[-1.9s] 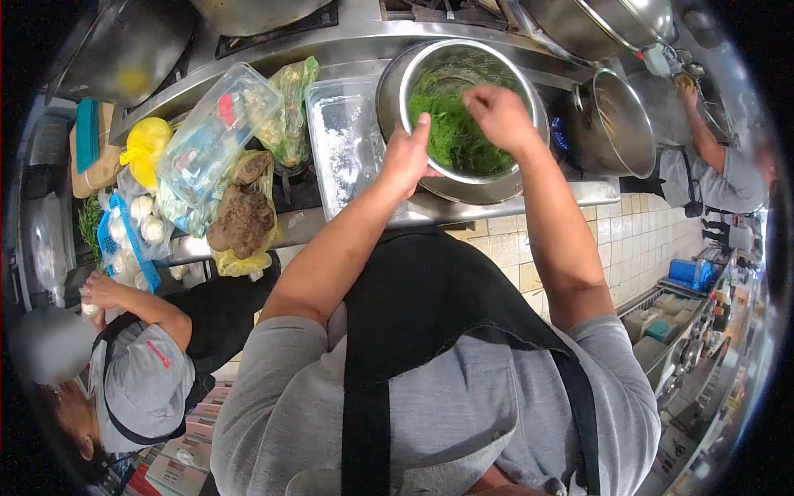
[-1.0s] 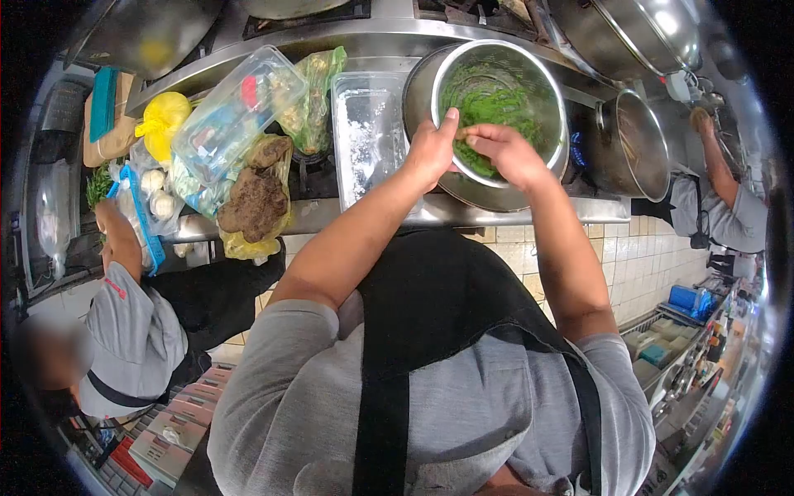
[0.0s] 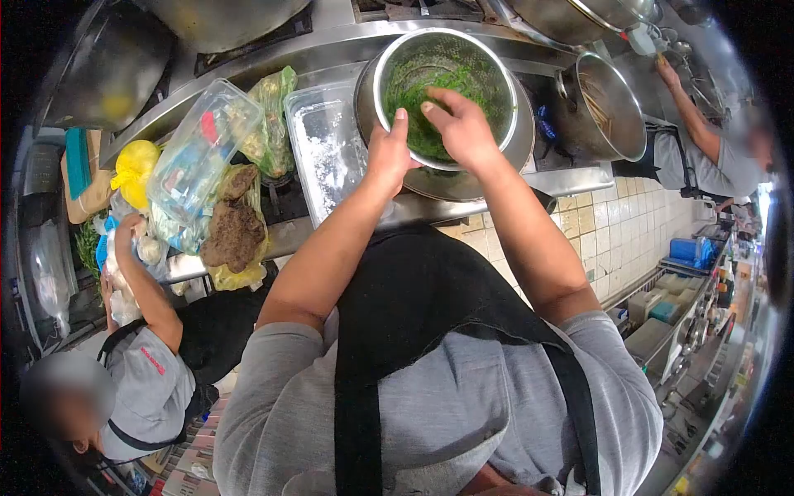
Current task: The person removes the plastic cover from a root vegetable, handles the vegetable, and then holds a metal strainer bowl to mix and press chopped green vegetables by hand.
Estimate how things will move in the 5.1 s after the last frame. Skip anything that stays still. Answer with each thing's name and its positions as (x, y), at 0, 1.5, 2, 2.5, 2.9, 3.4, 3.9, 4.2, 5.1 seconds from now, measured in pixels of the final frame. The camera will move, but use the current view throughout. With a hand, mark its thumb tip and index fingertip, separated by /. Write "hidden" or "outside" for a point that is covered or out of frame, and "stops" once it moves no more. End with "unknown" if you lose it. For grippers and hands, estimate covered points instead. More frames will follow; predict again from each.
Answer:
perforated metal strainer bowl: (445, 99) (462, 111) (453, 108) (441, 110) (441, 107) (454, 109) stops
chopped green vegetables: (429, 114) (469, 123) (447, 128) (434, 131) (430, 128) (438, 135) (437, 111) (447, 119) (432, 126)
left hand: (402, 109)/(405, 110) (410, 113)/(408, 116) (412, 126)/(410, 118) (406, 133)/(405, 123) (400, 122)/(405, 122) (405, 121)/(409, 123) (403, 118)/(407, 118) stops
right hand: (429, 105)/(432, 95) (421, 123)/(423, 121) (455, 129)/(453, 130) (449, 112)/(455, 97) (440, 117)/(433, 114) (439, 105)/(427, 108) (429, 136)/(421, 139) (426, 115)/(415, 122) (446, 105)/(446, 100)

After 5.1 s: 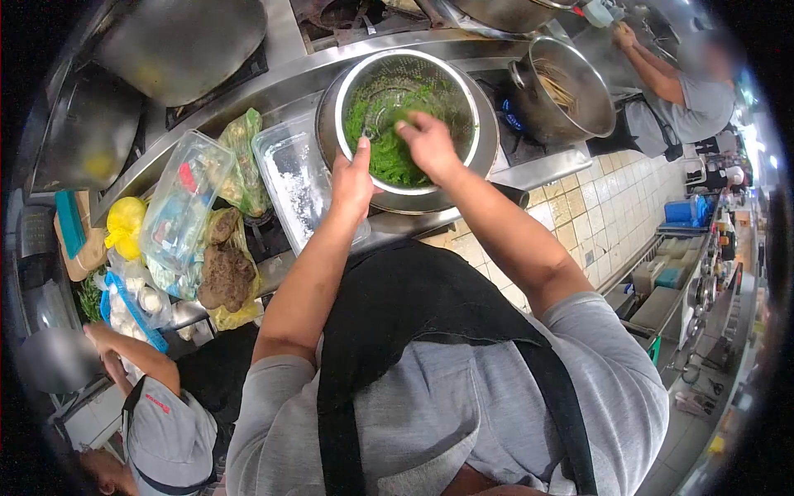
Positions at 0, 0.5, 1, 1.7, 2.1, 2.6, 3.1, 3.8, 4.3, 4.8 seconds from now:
perforated metal strainer bowl: (407, 122) (412, 128) (411, 120) (398, 124) (391, 124) (387, 123) (420, 134) (408, 122) (417, 128) (410, 128)
chopped green vegetables: (392, 144) (399, 154) (406, 145) (393, 140) (382, 145) (389, 138) (404, 156) (397, 148) (413, 158) (404, 137)
left hand: (361, 138)/(365, 138) (366, 141)/(366, 140) (364, 137)/(371, 141) (357, 140)/(358, 139) (355, 141)/(349, 138) (351, 141)/(345, 141) (368, 143)/(372, 145) (359, 137)/(358, 137) (374, 140)/(369, 140) (368, 139)/(363, 136)
right hand: (401, 121)/(402, 116) (386, 134)/(379, 137) (386, 130)/(379, 135) (406, 132)/(402, 135) (399, 146)/(400, 140) (415, 114)/(418, 106) (387, 112)/(383, 110) (391, 145)/(388, 154) (388, 130)/(385, 136) (381, 146)/(379, 137)

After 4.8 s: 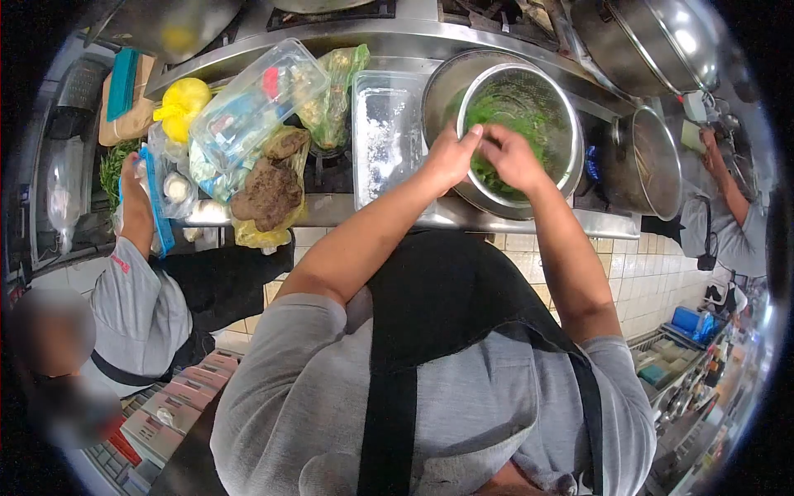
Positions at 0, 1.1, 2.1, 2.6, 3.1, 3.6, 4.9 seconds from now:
perforated metal strainer bowl: (519, 134) (524, 142) (511, 126) (502, 120) (515, 133) (508, 124) (517, 136)
chopped green vegetables: (509, 139) (510, 156) (500, 144) (491, 141) (505, 155) (493, 146) (510, 136)
left hand: (479, 125)/(470, 120) (486, 133)/(474, 125) (472, 123)/(461, 115) (463, 120)/(455, 116) (474, 129)/(464, 126) stops
right hand: (486, 136)/(485, 128) (511, 103)/(509, 107) (512, 148)/(507, 144) (502, 133)/(498, 128) (525, 104)/(524, 100) (503, 126)/(508, 122) (478, 149)/(475, 147)

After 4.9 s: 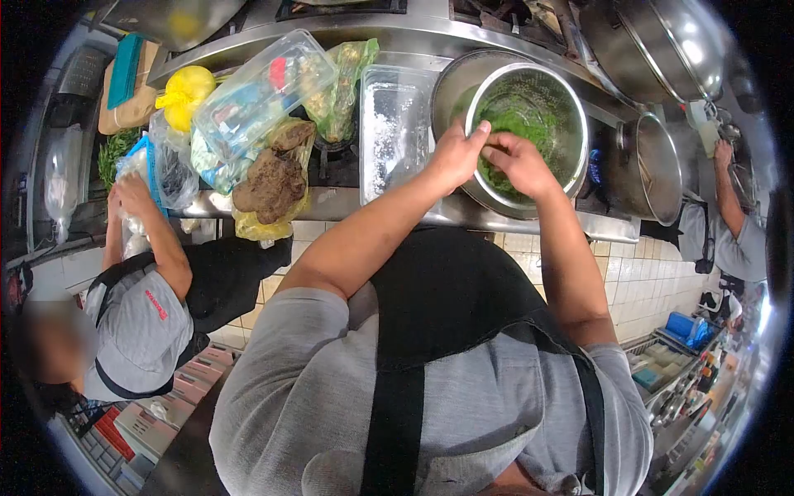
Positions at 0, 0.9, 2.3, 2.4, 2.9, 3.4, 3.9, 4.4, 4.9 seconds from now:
perforated metal strainer bowl: (526, 136) (521, 123) (528, 144) (526, 141) (526, 129) (521, 137) (531, 146) (521, 113) (521, 124)
chopped green vegetables: (519, 136) (510, 133) (512, 169) (513, 159) (510, 153) (508, 143) (513, 167) (522, 125) (501, 139)
left hand: (484, 123)/(477, 121) (482, 116)/(473, 109) (484, 129)/(476, 121) (484, 127)/(475, 120) (481, 120)/(470, 116) (479, 130)/(471, 119) (485, 129)/(479, 128) (482, 115)/(475, 103) (477, 143)/(471, 114)
right hand: (487, 148)/(483, 145) (510, 126)/(517, 126) (511, 114)/(503, 117) (532, 104)/(525, 103) (526, 122)/(529, 112) (487, 150)/(482, 147) (510, 114)/(502, 112) (490, 136)/(483, 141) (519, 129)/(509, 129)

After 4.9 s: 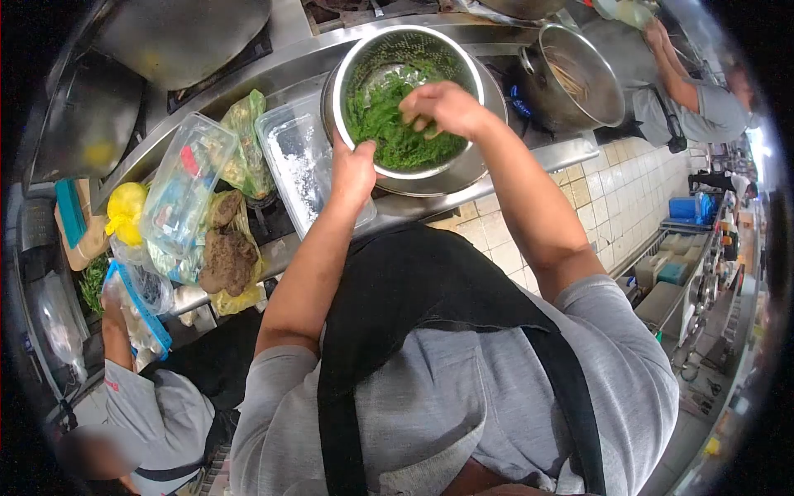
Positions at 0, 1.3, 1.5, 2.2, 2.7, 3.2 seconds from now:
chopped green vegetables: (395, 126) (394, 136) (388, 128) (384, 134) (405, 147) (403, 129)
left hand: (373, 142)/(358, 117) (372, 150)/(361, 131) (368, 144)/(355, 124) (369, 147)/(361, 127) (376, 150)/(369, 132) (375, 155)/(367, 130)
right hand: (406, 108)/(399, 113) (396, 127)/(390, 121) (413, 97)/(419, 81) (395, 120)/(384, 123) (378, 113)/(370, 118) (378, 139)/(373, 146)

